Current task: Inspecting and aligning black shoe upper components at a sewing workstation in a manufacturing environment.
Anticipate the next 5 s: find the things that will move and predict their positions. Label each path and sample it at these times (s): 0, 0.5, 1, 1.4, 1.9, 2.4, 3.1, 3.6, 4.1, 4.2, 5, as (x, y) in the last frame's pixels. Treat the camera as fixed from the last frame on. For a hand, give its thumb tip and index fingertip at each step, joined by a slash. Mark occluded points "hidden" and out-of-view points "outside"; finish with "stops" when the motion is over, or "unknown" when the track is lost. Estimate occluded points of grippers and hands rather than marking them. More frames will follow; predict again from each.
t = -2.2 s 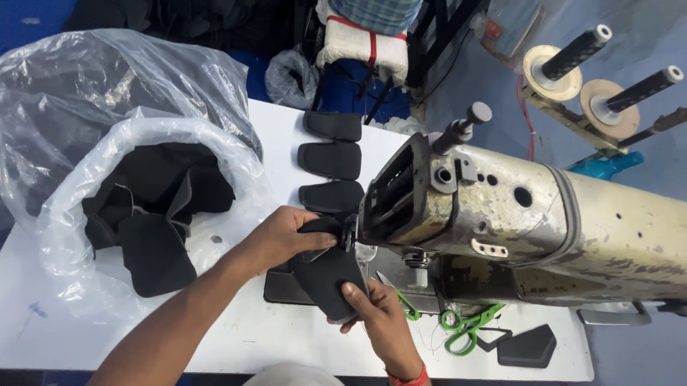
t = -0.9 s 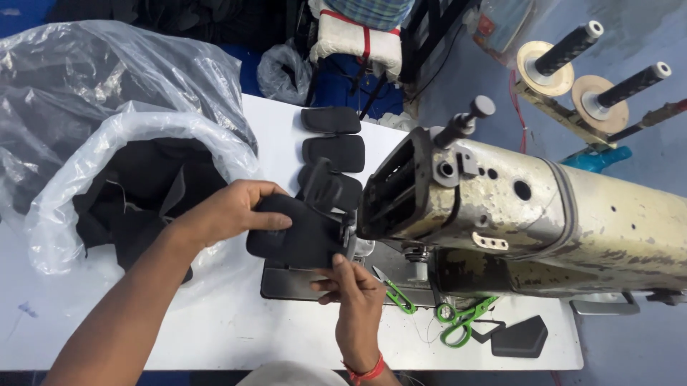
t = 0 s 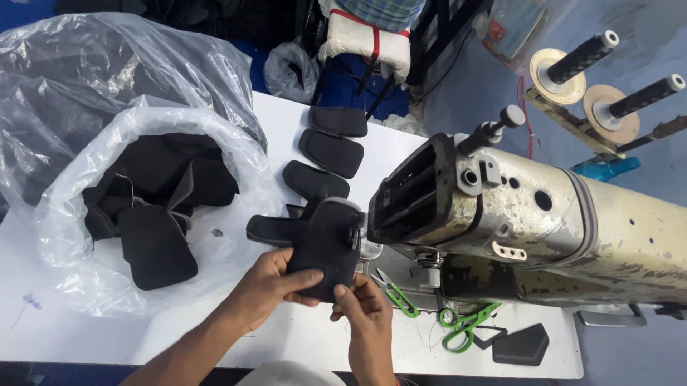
black padded shoe tongue: (325, 249) (325, 240) (342, 217) stops
black padded shoe tongue: (213, 182) (213, 182) (216, 186) (264, 254) (334, 339) (323, 312) (323, 294) (337, 273) (341, 265) (341, 262) (343, 220)
left hand: (319, 273)/(325, 267) (316, 261)/(321, 252) (236, 183)/(222, 170) (237, 264)/(243, 249) (285, 282)/(291, 270) (310, 304)/(315, 270) (315, 291)/(320, 272) (335, 257)/(337, 249) (342, 240)/(337, 243) (342, 235)/(336, 238) (354, 200)/(352, 192)
right hand: (341, 286)/(337, 280) (335, 281)/(328, 290) (328, 297)/(323, 303) (321, 288)/(299, 288) (360, 313)/(348, 294) (339, 325)/(339, 299) (346, 319)/(344, 305) (358, 295)/(355, 289) (358, 282)/(348, 284) (357, 277)/(345, 282) (338, 250)/(324, 256)

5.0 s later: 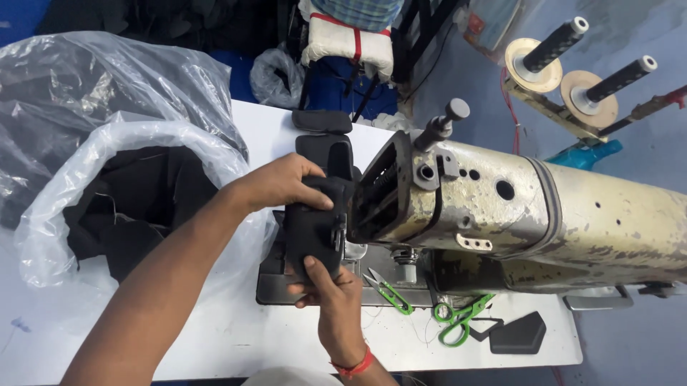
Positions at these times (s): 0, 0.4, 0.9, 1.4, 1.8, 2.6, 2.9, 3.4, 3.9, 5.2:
black padded shoe tongue: (316, 227) (292, 228) (288, 269) (306, 255) (306, 240) (317, 231) stops
black padded shoe tongue: (193, 191) (193, 191) (193, 191) (193, 191) (193, 191) (210, 226) (252, 286) (295, 313) (314, 297) (316, 257)
left hand: (326, 207)/(326, 199) (285, 216)/(290, 203) (276, 281)/(286, 265) (297, 273)/(307, 265) (300, 260)/(306, 253) (213, 235)/(192, 217) (242, 314)/(236, 292) (287, 311)/(295, 288) (306, 300)/(313, 275) (320, 237)/(325, 229)
right hand: (311, 258)/(298, 265) (324, 262)/(316, 276) (327, 263)/(317, 270) (327, 282)/(324, 279) (324, 279)/(318, 291) (305, 305)/(301, 312) (320, 293)/(283, 305) (314, 333)/(316, 299) (342, 320)/(340, 313) (325, 281)/(314, 291)

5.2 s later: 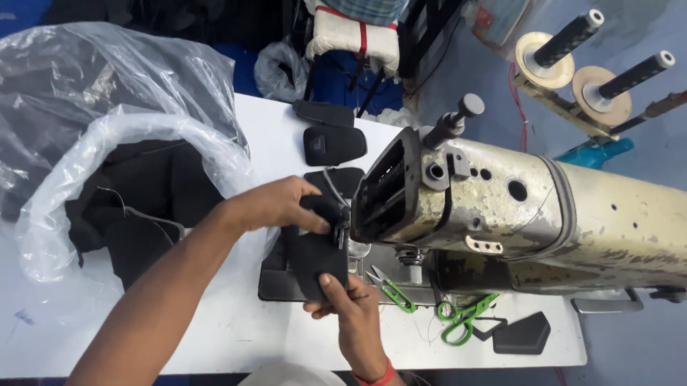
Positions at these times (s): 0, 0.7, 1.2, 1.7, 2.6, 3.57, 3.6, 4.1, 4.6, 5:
black padded shoe tongue: (318, 252) (292, 224) (287, 255) (303, 258) (316, 222) (319, 230) stops
black padded shoe tongue: (137, 249) (137, 249) (137, 249) (137, 249) (137, 249) (284, 305) (285, 306) (312, 306) (318, 275) (317, 279)
left hand: (322, 232)/(327, 224) (294, 216)/(296, 205) (273, 264)/(281, 256) (298, 281)/(307, 284) (303, 220)/(296, 215) (292, 342)/(278, 265) (292, 339)/(273, 254) (307, 298)/(318, 286) (315, 250)/(314, 257) (319, 252)/(323, 251)
right hand: (327, 277)/(316, 286) (328, 258)/(316, 269) (326, 260)/(317, 267) (332, 276)/(329, 273) (302, 282)/(298, 286) (327, 320)/(318, 306) (330, 323)/(323, 307) (358, 322)/(348, 297) (346, 289)/(338, 296) (340, 290)/(325, 296)

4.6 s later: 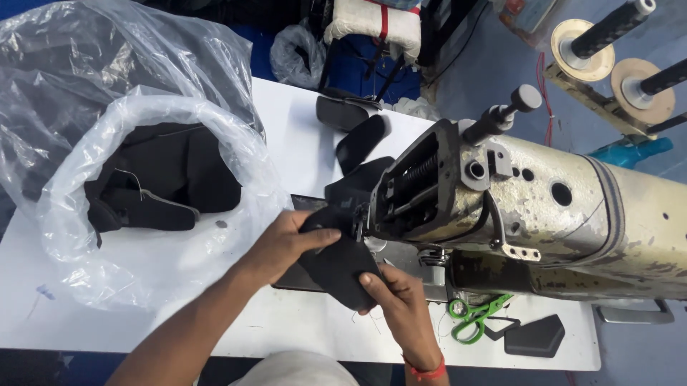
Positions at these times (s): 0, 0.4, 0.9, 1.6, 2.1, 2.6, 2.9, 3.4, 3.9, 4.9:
black padded shoe tongue: (339, 261) (338, 266) (339, 247) (317, 219) (311, 255) (326, 243) (327, 233) (341, 214) stops
black padded shoe tongue: (215, 174) (215, 174) (215, 174) (215, 174) (215, 174) (215, 174) (215, 174) (215, 174) (199, 178) (325, 309)
left hand: (335, 236)/(333, 243) (340, 238)/(343, 237) (346, 219)/(349, 213) (309, 209)/(314, 201) (297, 267)/(306, 258) (322, 268)/(327, 267) (325, 254)/(329, 252) (294, 183)/(288, 178) (210, 195)/(200, 183) (327, 322)/(323, 297)
right hand: (364, 277)/(355, 284) (358, 277)/(343, 283) (343, 268)/(327, 275) (348, 250)/(333, 259) (354, 254)/(340, 263) (345, 281)/(341, 276) (348, 268)/(343, 276) (318, 275)/(315, 284) (324, 290)/(321, 296) (343, 311)/(350, 278)

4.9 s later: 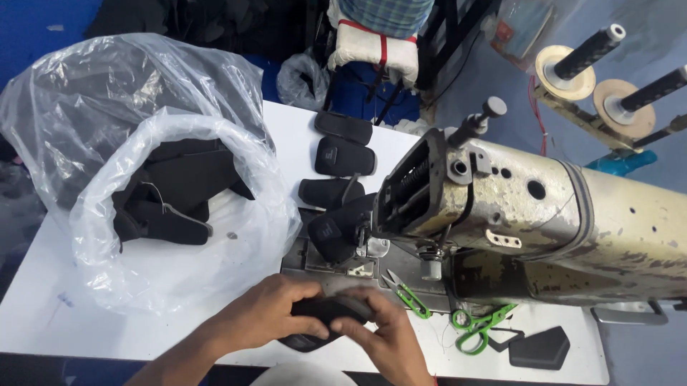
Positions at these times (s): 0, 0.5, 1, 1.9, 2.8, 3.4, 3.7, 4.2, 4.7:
black padded shoe tongue: (322, 320) (329, 308) (342, 294) (340, 270) (335, 229) (310, 240) (310, 267) (326, 255) (328, 245)
left hand: (325, 334)/(321, 310) (320, 293)/(321, 287) (339, 287)/(336, 276) (340, 243)/(342, 242) (347, 206)/(348, 202) (302, 236)/(306, 226) (298, 284)/(305, 277) (319, 278)/(324, 280) (323, 269)/(325, 268)
right hand: (340, 323)/(346, 291) (375, 311)/(365, 288) (361, 312)/(357, 315) (357, 286)/(346, 297) (333, 258)/(319, 265) (351, 264)/(337, 277) (348, 266)/(336, 273) (343, 287)/(339, 287) (345, 282)/(338, 296)

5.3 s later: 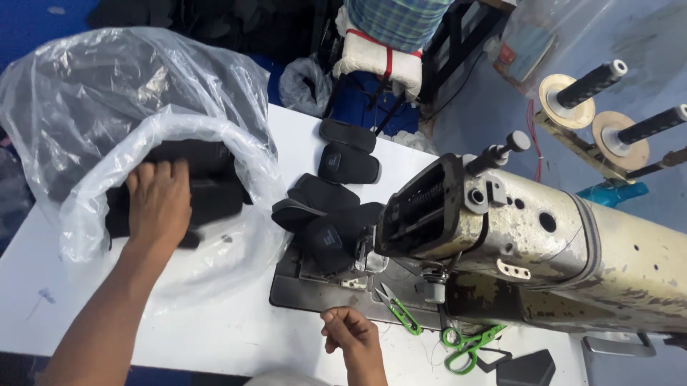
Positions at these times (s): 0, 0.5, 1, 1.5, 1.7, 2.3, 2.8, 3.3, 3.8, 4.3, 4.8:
black padded shoe tongue: (201, 200) (303, 287) (316, 300) (340, 316) (346, 299) (346, 271) (345, 258) (345, 224) (324, 250) (334, 264) (339, 241)
left hand: (188, 194)/(178, 158) (281, 320)/(281, 306) (294, 308)/(277, 248) (336, 311)/(332, 301) (346, 285)/(349, 278) (351, 244)/(347, 246) (359, 229)/(359, 225) (351, 202)/(347, 194) (312, 246)/(313, 235) (326, 294)/(329, 285) (334, 264)/(331, 261)
right hand: (330, 315)/(325, 320) (356, 299)/(321, 302) (344, 323)/(343, 301) (386, 323)/(374, 308) (372, 315)/(362, 325) (364, 287)/(355, 296) (350, 280)/(338, 291) (346, 264)/(334, 277) (360, 270)/(345, 279) (362, 284)/(356, 278) (353, 285)/(345, 293)

